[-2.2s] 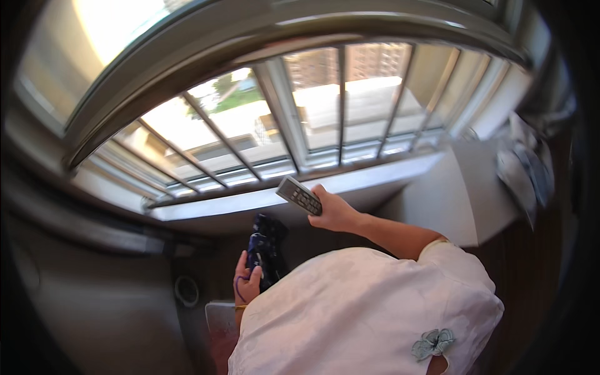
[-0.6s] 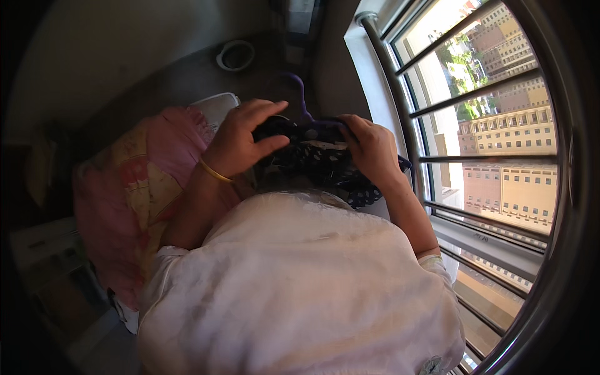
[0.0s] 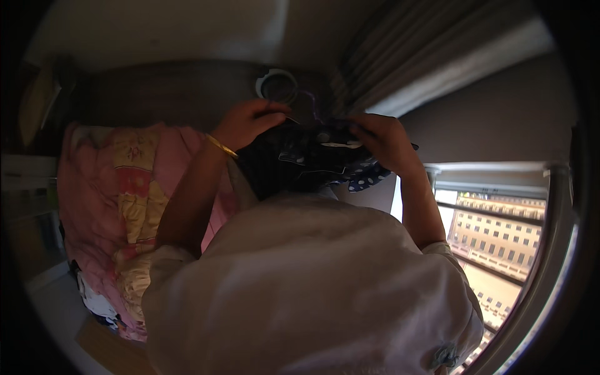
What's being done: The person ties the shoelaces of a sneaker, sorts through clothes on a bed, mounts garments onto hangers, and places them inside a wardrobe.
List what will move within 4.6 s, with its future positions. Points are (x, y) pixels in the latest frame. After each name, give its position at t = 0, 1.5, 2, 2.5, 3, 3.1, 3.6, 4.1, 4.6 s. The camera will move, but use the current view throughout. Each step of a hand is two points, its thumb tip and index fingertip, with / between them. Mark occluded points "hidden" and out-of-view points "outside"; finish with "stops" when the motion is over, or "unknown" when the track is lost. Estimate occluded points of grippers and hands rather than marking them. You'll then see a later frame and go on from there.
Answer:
navy patterned pajama shirt: (309, 159) (106, 18) (76, 30) (57, 45) (32, 78) (30, 81) (24, 90) (28, 91) (36, 82)
purple clothes hanger: (316, 114) (106, 17) (76, 27) (55, 46) (30, 74) hidden hidden hidden hidden
left hand: (281, 115)/(285, 110) (95, 30)/(92, 23) (67, 41)/(64, 35) (49, 59)/(45, 55) unknown
right hand: (356, 126)/(349, 115) outside/(117, 9) (76, 24)/(77, 27) (58, 37)/(57, 47) (39, 67)/(36, 67) (36, 71)/(34, 72) unknown

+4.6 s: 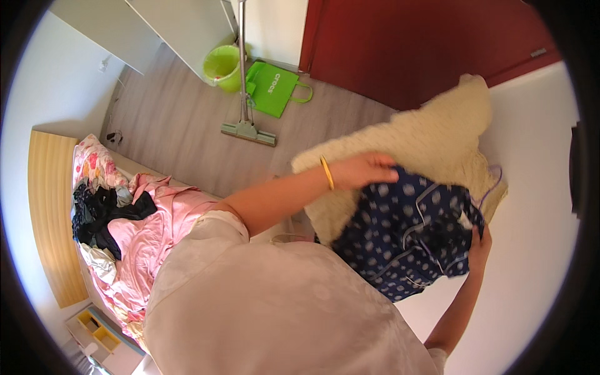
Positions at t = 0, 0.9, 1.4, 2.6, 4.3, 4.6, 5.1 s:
navy patterned pajama shirt: (412, 230) (98, 73) (73, 115) (104, 195) (118, 156) stops
purple clothes hanger: (484, 200) outside (83, 82) hidden hidden hidden hidden
left hand: (395, 175)/(398, 177) (108, 99)/(109, 87) (82, 130)/(78, 121) (79, 220)/(77, 227) (155, 142)/(153, 140) (159, 146)/(158, 145) (156, 146)/(158, 144)
right hand: (477, 225)/(477, 219) outside (94, 56)/(92, 59) (117, 89)/(120, 88) (158, 140)/(161, 140) stops

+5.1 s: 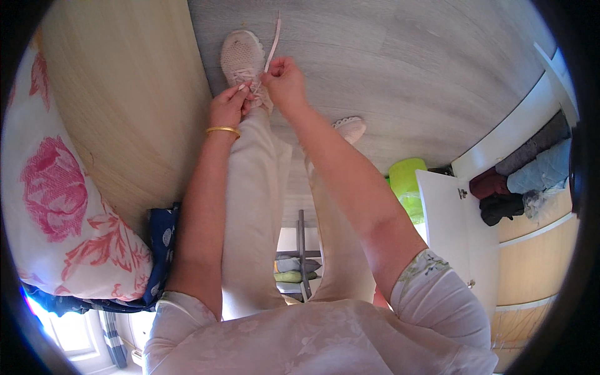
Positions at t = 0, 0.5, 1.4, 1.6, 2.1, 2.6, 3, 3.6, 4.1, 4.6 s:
left hand: (244, 87)/(251, 83) (248, 95)/(249, 91) (233, 85)/(242, 80) (231, 85)/(241, 80) (235, 87)/(238, 84) (241, 96)/(246, 89) (246, 94)/(241, 81) (246, 90)/(234, 78) (244, 94)/(240, 87) (248, 103)/(245, 100)
right hand: (259, 74)/(261, 69) (238, 86)/(234, 79) (244, 94)/(246, 90) (246, 93)/(246, 92) (250, 91)/(250, 89) (247, 100)/(239, 92) (249, 95)/(242, 88) (253, 89)/(250, 85) (256, 89)/(255, 91) (253, 94)/(251, 94)

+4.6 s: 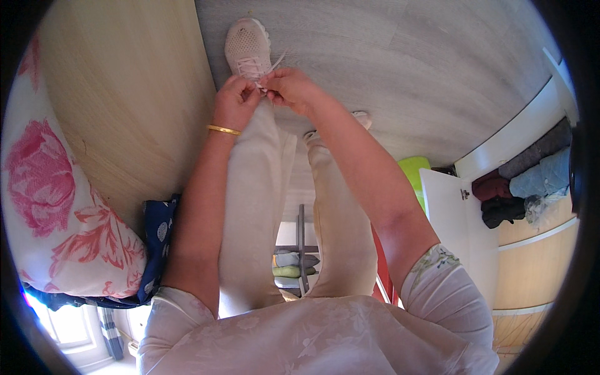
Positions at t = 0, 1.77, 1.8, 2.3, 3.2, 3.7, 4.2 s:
navy patterned pajama shirt: (157, 247) (77, 285) (77, 286) (101, 310) stops
left hand: (256, 92)/(252, 88) (100, 261)/(106, 251) (99, 261)/(105, 250) (184, 298)/(188, 284) (212, 322)/(213, 307) unknown
right hand: (262, 82)/(259, 82) (396, 336)/(407, 317) (397, 346)/(409, 326) unknown

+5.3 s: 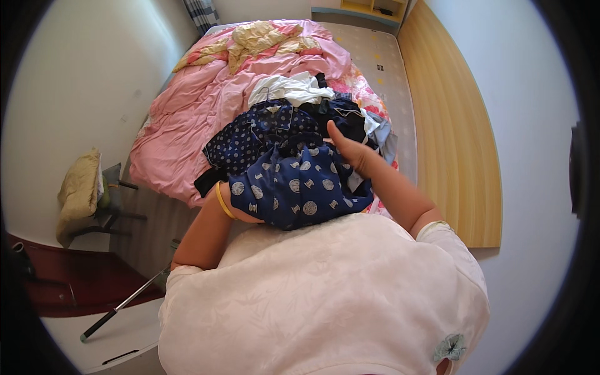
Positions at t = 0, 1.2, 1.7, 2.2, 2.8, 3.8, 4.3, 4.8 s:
navy patterned pajama pants: (298, 187) (341, 166) (315, 155) (318, 141) (332, 119) (308, 107) (308, 93) (282, 102)
right hand: (323, 123)/(301, 152) (337, 128)/(331, 129) (381, 167)/(400, 152) (402, 93)/(407, 87) (424, 30)/(422, 20) outside outside (308, 12)/outside

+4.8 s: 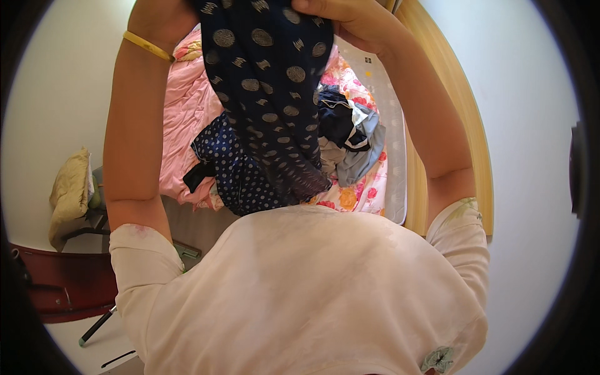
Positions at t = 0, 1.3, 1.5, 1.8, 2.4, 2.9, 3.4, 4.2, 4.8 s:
navy patterned pajama shirt: (232, 169) (232, 169) (232, 169) (232, 169) (243, 104) (196, 119) (232, 154) (246, 96) (250, 160)
purple clothes hanger: hidden hidden (252, 89) (252, 89) (250, 95) (194, 79) (153, 62) (116, 155) (129, 157)
navy patterned pajama pants: (270, 89) (335, 117) (357, 153) (369, 188) (382, 211) (402, 152) (339, 140) (217, 195) (232, 215)
left hand: outside (259, 49)/(275, 49) (227, 91)/(233, 92) (241, 107)/(242, 106) (253, 105)/(252, 104) (201, 85)/(198, 86) (151, 63)/(139, 79) (131, 144)/(130, 154) (126, 155)/(131, 160)
right hand: outside (348, 101)/(348, 81) (379, 121)/(382, 111) (435, 155)/(436, 146) (472, 203)/(488, 185) (433, 144)/(442, 112) (350, 106)/(333, 93) (171, 123)/(163, 110) (183, 163)/(183, 151)

